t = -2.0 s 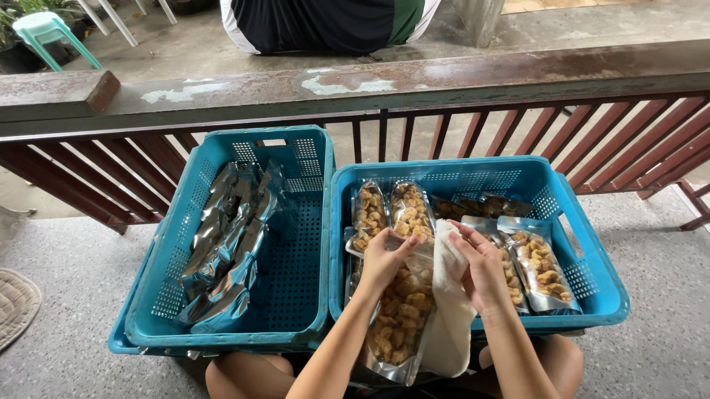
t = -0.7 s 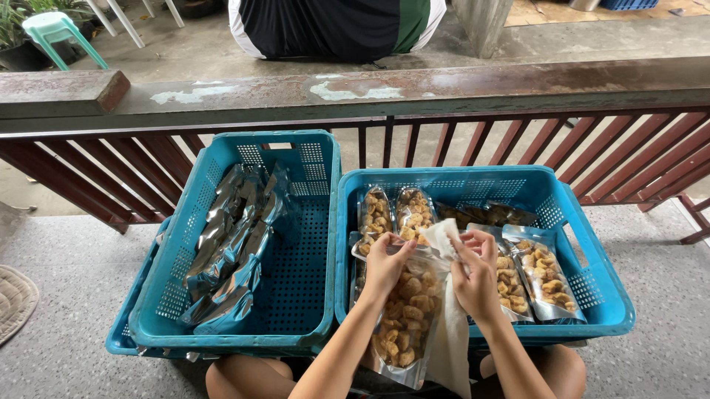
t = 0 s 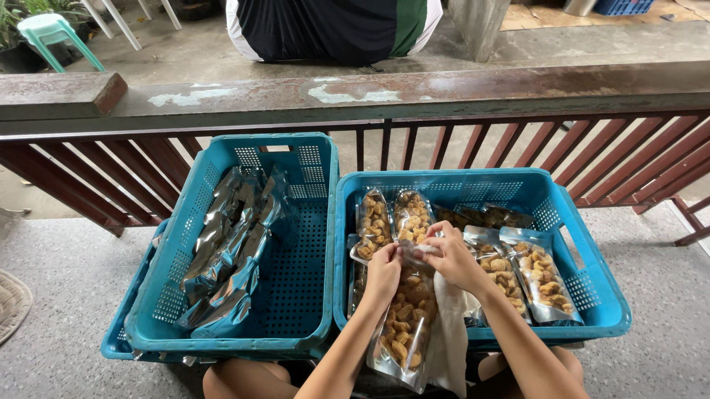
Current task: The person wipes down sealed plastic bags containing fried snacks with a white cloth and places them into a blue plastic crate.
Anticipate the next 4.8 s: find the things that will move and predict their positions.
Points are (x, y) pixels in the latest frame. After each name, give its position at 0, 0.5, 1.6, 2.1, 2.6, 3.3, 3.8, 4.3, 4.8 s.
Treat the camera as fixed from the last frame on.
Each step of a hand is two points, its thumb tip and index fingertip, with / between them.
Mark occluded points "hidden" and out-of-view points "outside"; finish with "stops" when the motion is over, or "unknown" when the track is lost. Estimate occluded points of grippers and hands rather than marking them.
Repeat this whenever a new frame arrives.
white cloth: (448, 327) (452, 338) (460, 313) (438, 324) (450, 335) (444, 331) (443, 322) (442, 317) (428, 299)
foil bag of fried snacks: (406, 324) (409, 329) (396, 327) (387, 338) (392, 332) (390, 325) (393, 315) (397, 310) (412, 312)
left hand: (400, 248)/(407, 251) (401, 253)/(409, 253) (396, 255)/(396, 261) (390, 264)/(398, 257) (394, 255)/(395, 255) (385, 246)/(384, 253) (376, 244)/(377, 248) (384, 252)/(359, 232) (411, 276)/(410, 260)
right hand: (417, 257)/(419, 252) (431, 263)/(414, 253) (453, 268)/(445, 260) (396, 274)/(405, 270) (436, 295)/(432, 285) (429, 276)/(436, 267) (437, 261)/(440, 257) (441, 257)/(434, 255) (428, 267)/(417, 256)

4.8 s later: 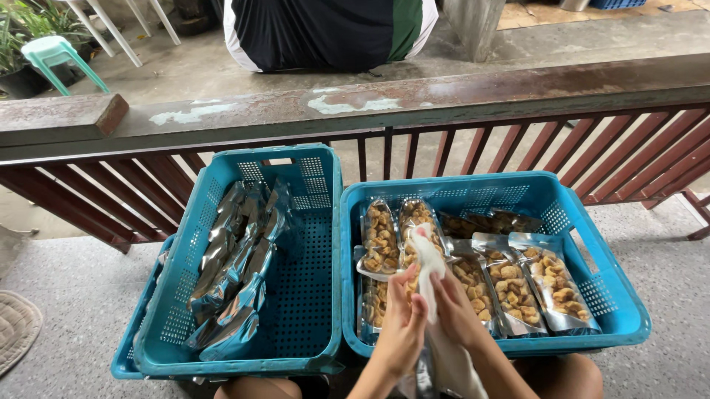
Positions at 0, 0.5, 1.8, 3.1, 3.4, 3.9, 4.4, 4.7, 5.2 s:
white cloth: (437, 310) (419, 270) (445, 334) (432, 308) (447, 341) (437, 355) (443, 327) (441, 361) (502, 368)
foil bag of fried snacks: (422, 327) (406, 253) (403, 262) (418, 258) (429, 269) (417, 266) (427, 261) (426, 259) (490, 282)
left hand: (418, 292)/(417, 272) (405, 272)/(395, 247) (361, 246)/(384, 253) (408, 278)/(416, 257) (428, 286)/(422, 253) (417, 288)/(414, 259) (418, 262)/(404, 232) (387, 245)/(405, 226) (395, 223)/(430, 208)
right hand: (435, 278)/(424, 266) (409, 297)/(431, 259) (457, 308)/(452, 297) (423, 282)/(431, 250) (437, 258)/(446, 233) (422, 277)/(445, 239) (444, 319)/(459, 294) (486, 314)/(467, 303) (554, 321)/(545, 309)

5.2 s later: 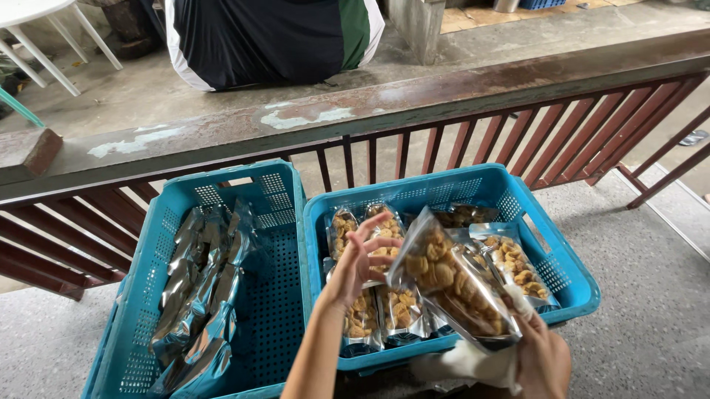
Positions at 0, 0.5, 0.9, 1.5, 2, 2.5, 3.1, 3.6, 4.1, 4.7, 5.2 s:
white cloth: (477, 360) (504, 328) (502, 329) (476, 333) (413, 324) (410, 334) (452, 309) (434, 333) (443, 336) (460, 321) (457, 329)
foil bag of fried snacks: (455, 279) (428, 230) (420, 230) (413, 230) stops
foil bag of fried snacks: hidden hidden hidden (235, 245) (235, 245) (226, 250) (283, 250) (415, 290) (459, 290) (478, 276) (444, 300)
left hand: (353, 236)/(389, 216) (399, 233)/(399, 229) (428, 251)/(420, 242) (258, 241)/(256, 237) (247, 274)/(227, 268) (248, 263)/(238, 260) (300, 266)/(294, 279) (441, 304)/(445, 298) (438, 253)/(448, 244) (430, 227)/(427, 226) (432, 245)/(421, 254)
right hand: (518, 308)/(509, 297) (545, 290)/(526, 283) (540, 292)/(523, 283) (501, 297)/(487, 300) (428, 303)/(418, 279) (415, 301)/(424, 325) (492, 292)/(474, 271) (460, 295)/(454, 279) (473, 290)/(480, 266) (486, 291)/(486, 286) (460, 280)/(454, 267)

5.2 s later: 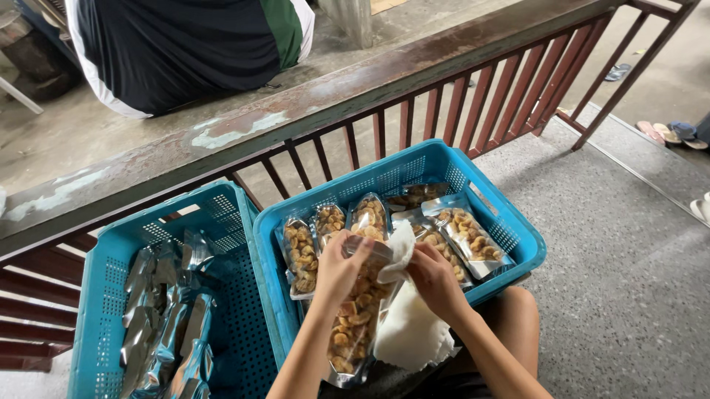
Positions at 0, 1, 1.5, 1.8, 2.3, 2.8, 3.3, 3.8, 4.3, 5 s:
white cloth: (410, 316) (408, 324) (406, 311) (401, 325) (399, 333) (395, 301) (386, 334) (393, 340) (392, 325) (333, 289)
foil bag of fried snacks: (357, 310) (356, 333) (355, 338) (338, 338) (345, 351) (322, 355) (309, 363) (320, 356) (308, 316) (299, 340)
left hand: (371, 239)/(364, 250) (371, 250)/(376, 249) (374, 255)/(375, 266) (349, 252)/(361, 250) (357, 264)/(361, 271) (334, 273)/(338, 272) (314, 275)/(319, 261) (321, 270)/(325, 256) (379, 303)/(329, 263) (396, 348)/(307, 287)
right hand: (405, 267)/(398, 255) (389, 271)/(373, 261) (404, 276)/(393, 266) (385, 286)/(384, 267) (373, 282)/(366, 270) (396, 243)/(383, 239) (364, 287)/(367, 276) (365, 271)/(357, 262) (379, 257)/(387, 272) (344, 289)/(330, 266)

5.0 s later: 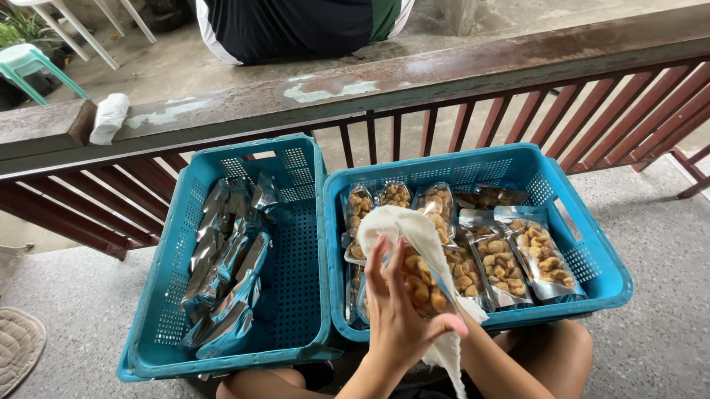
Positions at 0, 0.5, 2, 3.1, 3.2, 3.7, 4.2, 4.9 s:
white cloth: (422, 255) (424, 286) (384, 296) (407, 323) (422, 326) stops
foil bag of fried snacks: (419, 283) (389, 242) (352, 235) (323, 245) (345, 239) (518, 235) (479, 212) (463, 205)
left hand: (467, 330)/(393, 247) (383, 286)/(389, 242) (297, 260)/(351, 228) (290, 261)/(288, 226) (351, 269)/(311, 222) (494, 296)/(531, 262) (445, 246)/(457, 223) (446, 252)/(449, 215)
right hand: (420, 261)/(403, 237) (396, 333)/(400, 279) (371, 354)/(351, 313) (407, 355)/(415, 308) (428, 328)/(423, 290) (537, 219)/(519, 199) (469, 221)/(465, 198) (457, 204)/(457, 189)

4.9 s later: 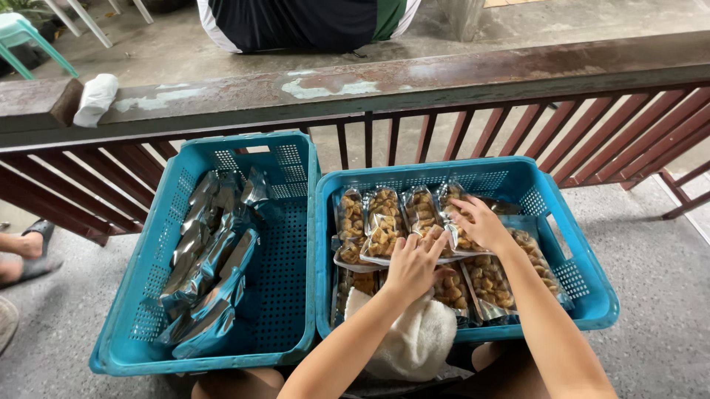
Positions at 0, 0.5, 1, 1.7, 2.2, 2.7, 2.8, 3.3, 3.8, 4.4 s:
white cloth: (410, 338) (397, 330) (438, 312) (444, 312) (450, 324) (447, 312) (449, 308) (435, 320) (430, 318) (413, 333)
foil bag of fried snacks: (238, 263) (238, 263) (226, 264) (210, 285) (278, 360) (369, 326) (367, 320) (372, 322) (370, 325) (359, 334)
left hand: (438, 264)/(444, 227) (261, 278)/(237, 270) (225, 278)/(219, 278) (213, 247)/(214, 252) (309, 274)/(325, 277) (401, 253)/(399, 233) (398, 252)/(399, 233) (410, 255)/(398, 255) (409, 257)/(392, 254) (391, 261)/(382, 252)
right hand: (453, 215)/(453, 200) (445, 317)/(450, 317) (495, 303)/(477, 291) (454, 300)/(443, 289) (496, 274)/(456, 255) (484, 260)/(466, 251) (470, 270)/(456, 264) (435, 286)/(427, 260) (433, 267)/(422, 261) (406, 277)/(406, 263)

